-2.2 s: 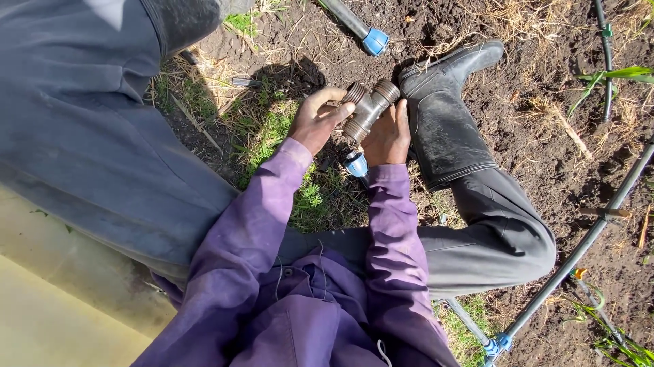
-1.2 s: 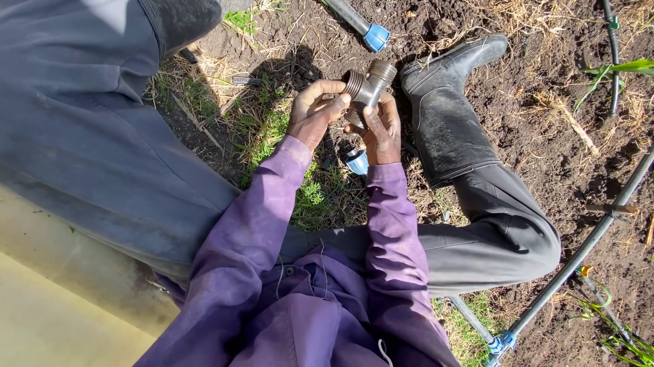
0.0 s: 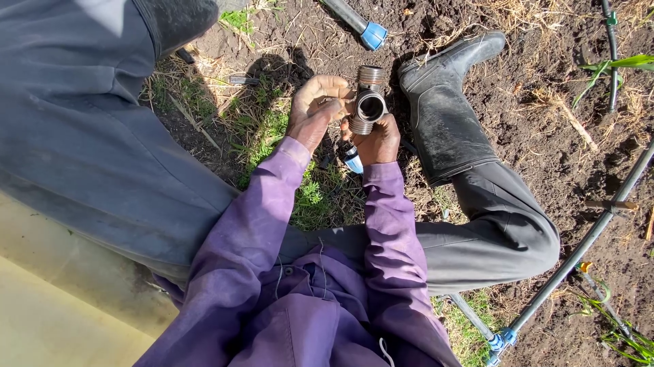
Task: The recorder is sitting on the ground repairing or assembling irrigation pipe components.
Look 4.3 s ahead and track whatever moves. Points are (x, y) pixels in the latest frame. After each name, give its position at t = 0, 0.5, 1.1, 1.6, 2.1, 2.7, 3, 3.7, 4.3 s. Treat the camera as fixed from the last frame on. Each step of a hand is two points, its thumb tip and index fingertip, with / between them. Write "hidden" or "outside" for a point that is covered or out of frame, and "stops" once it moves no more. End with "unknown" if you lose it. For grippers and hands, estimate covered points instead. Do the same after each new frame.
dark threaded tee fitting: (369, 100) (368, 100) (360, 102) (353, 104) (342, 105) (317, 112) (307, 122) (325, 144) (327, 145)
left hand: (343, 105)/(343, 85) (330, 107)/(327, 72) (324, 96)/(321, 70) (330, 82)/(330, 73) (322, 78)/(321, 75) (304, 101)/(296, 85) (307, 121)/(289, 98) (333, 158)/(329, 129) (325, 142)/(323, 132)
right hand: (378, 113)/(360, 97) (377, 114)/(361, 92) (372, 115)/(359, 90) (367, 114)/(352, 91) (356, 115)/(343, 96) (330, 132)/(329, 106) (311, 146)/(316, 118) (309, 142)/(321, 115) (307, 145)/(314, 121)

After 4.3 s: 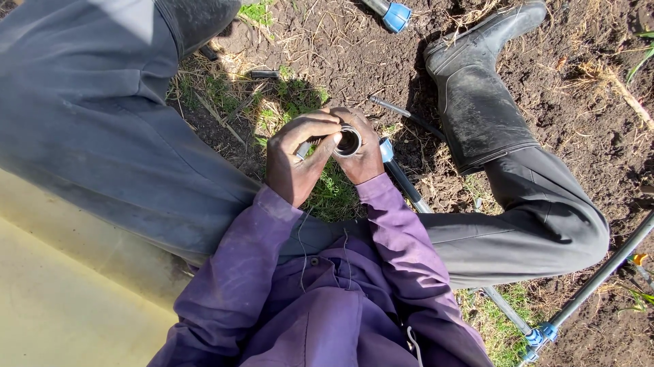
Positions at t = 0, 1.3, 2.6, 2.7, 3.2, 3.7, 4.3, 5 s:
dark threaded tee fitting: (342, 140) (341, 138) (325, 134) (325, 135) (324, 138) stops
left hand: (338, 138)/(336, 127) (331, 134)/(327, 126) (300, 122)/(315, 120) (300, 124)/(321, 123) (301, 122)/(323, 127) (300, 128)/(322, 126) stops
right hand: (323, 141)/(329, 116) (325, 142)/(332, 117) (327, 154)/(337, 120) (325, 154)/(335, 123) (325, 158)/(334, 127) (322, 157)/(331, 131) stops

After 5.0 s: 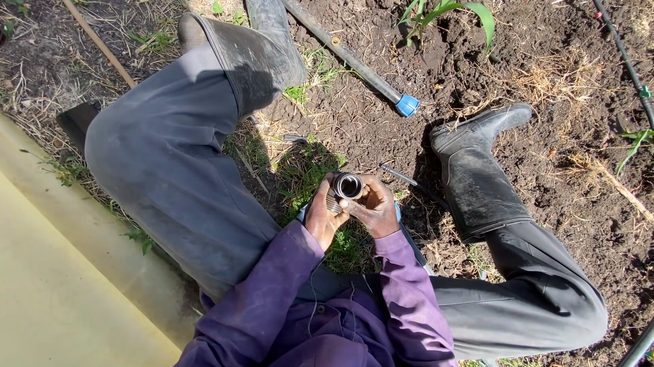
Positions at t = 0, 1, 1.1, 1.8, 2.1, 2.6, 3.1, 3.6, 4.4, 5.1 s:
left hand: (324, 180)/(341, 182) (325, 182)/(342, 183) (325, 182)/(342, 185) (326, 182)/(342, 184) (326, 181)/(342, 181) (331, 179)/(335, 180) (338, 184)/(340, 183) (338, 185)/(340, 183) (324, 180)/(325, 177) (324, 181)/(321, 169)
right hand: (343, 205)/(350, 183) (344, 205)/(351, 183) (344, 205)/(351, 183) (345, 206)/(352, 184) (345, 204)/(352, 183) (351, 198)/(357, 180) (366, 189)/(362, 178) (367, 182)/(363, 177) (361, 186)/(362, 173) (361, 187)/(366, 169)

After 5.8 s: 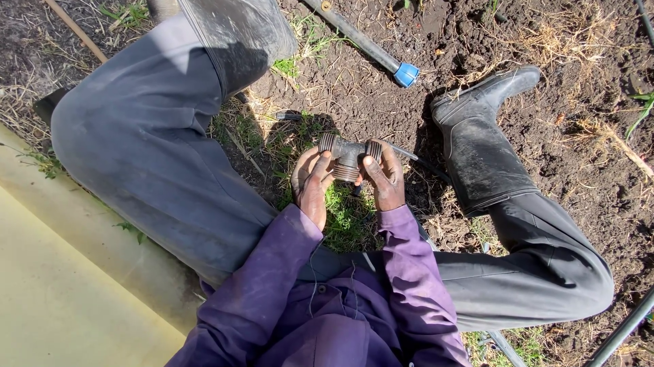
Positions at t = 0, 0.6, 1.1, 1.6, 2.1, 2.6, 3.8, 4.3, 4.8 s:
dark threaded tee fitting: (348, 154) (357, 151) (349, 152) (294, 141) (304, 147) (308, 151) (315, 155) (360, 203) (368, 219)
blue compression nut: (304, 196) (304, 196) (304, 196) (304, 196) (316, 189) (326, 170) (326, 172) (318, 170) (319, 169)
grey irrigation pipe: hidden hidden hidden (328, 166) (327, 167) (314, 187) (340, 138) (307, 190) (306, 192)
left hand: (325, 157)/(325, 145) (330, 155)/(325, 141) (321, 150)/(315, 135) (277, 134)/(276, 128) (289, 138)/(284, 131) (293, 139)/(290, 134) (301, 141)/(299, 136) (370, 180)/(361, 172) (387, 208)/(378, 197)
right hand: (370, 157)/(367, 141) (388, 147)/(362, 153) (374, 151)/(363, 151) (317, 193)/(326, 175) (321, 206)/(315, 181) (331, 182)/(337, 160) (345, 144)/(343, 139) (335, 144)/(341, 137) (329, 141)/(340, 137)

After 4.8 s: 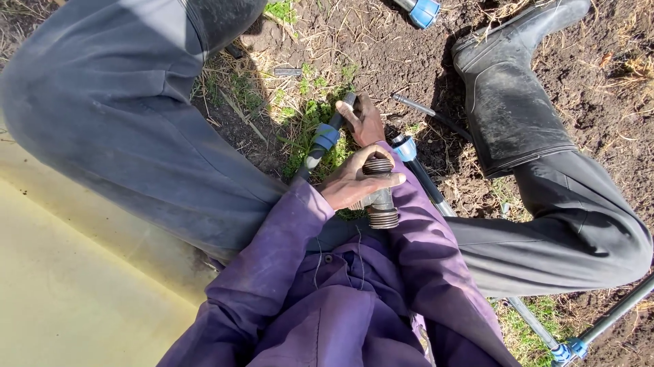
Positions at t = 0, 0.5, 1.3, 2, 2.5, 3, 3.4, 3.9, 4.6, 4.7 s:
dark threaded tee fitting: (378, 194) (379, 194) (378, 193) (376, 195) (346, 159) (345, 165) (340, 157) (346, 134) (347, 147) (359, 115)
blue compression nut: (326, 137) (328, 141) (329, 138) (328, 139) hidden hidden hidden hidden (419, 91) (421, 86)
grey irrigation pipe: (313, 160) (315, 164) (318, 160) (316, 160) (332, 138) (350, 111) (347, 119) (323, 147) (344, 112) hidden
small beige grip ring: (347, 102) (348, 106) (347, 106) (345, 111) (350, 105) (356, 98) (303, 87) stops
left hand: (400, 182)/(391, 169) (399, 179)/(392, 167) (399, 177)/(388, 165) (396, 179)/(388, 159) (352, 137)/(346, 129) (351, 146)/(342, 140) (345, 140)/(334, 135) (354, 115)/(333, 106) (348, 133)/(335, 126) (360, 101)/(342, 86)
right hand: (339, 104)/(351, 99) (344, 100)/(356, 107) (347, 101)/(355, 101) (349, 102)/(354, 96) (350, 104)/(349, 108) (355, 92)/(365, 88) (346, 152)/(345, 147) (349, 126)/(352, 117) (436, 82)/(417, 85) (444, 81)/(421, 83)

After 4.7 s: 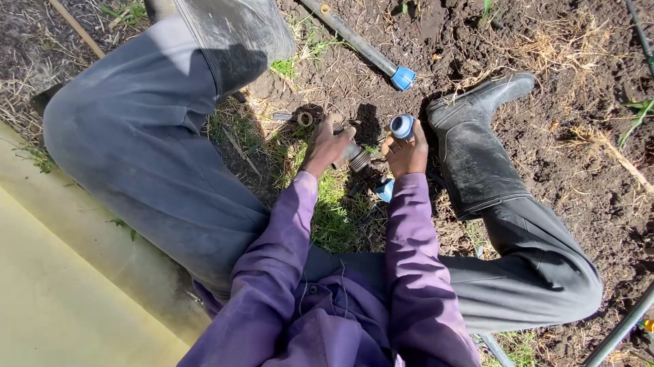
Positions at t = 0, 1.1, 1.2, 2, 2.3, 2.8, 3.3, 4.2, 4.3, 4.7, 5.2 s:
dark threaded tee fitting: (350, 152) (340, 141) (346, 143) (353, 155) (346, 152) (352, 151) (360, 158) (349, 161) (349, 160) (353, 164) (356, 164)
blue compression nut: (403, 127) (411, 157) (405, 156) (391, 164) (385, 168) (380, 172) (385, 175) (381, 170) (385, 167) (382, 175) (385, 175)
left hand: (351, 140)/(336, 127) (332, 144)/(332, 140) (341, 148)/(340, 140) (346, 145)/(358, 146) (342, 139)/(353, 143) (367, 159)/(358, 146) (379, 181)/(370, 156) (369, 166)/(368, 163) (369, 163)/(368, 159) (376, 172)/(370, 166) (377, 173)/(376, 169)
right hand: (421, 124)/(402, 125) (427, 155)/(407, 145) (425, 156)/(408, 146) (405, 164)/(398, 148) (378, 176)/(392, 148) (363, 188)/(381, 159) (404, 158)/(382, 156) (393, 164)/(377, 165) (386, 172)/(386, 151) (395, 163)/(382, 169) (399, 162)/(385, 166)

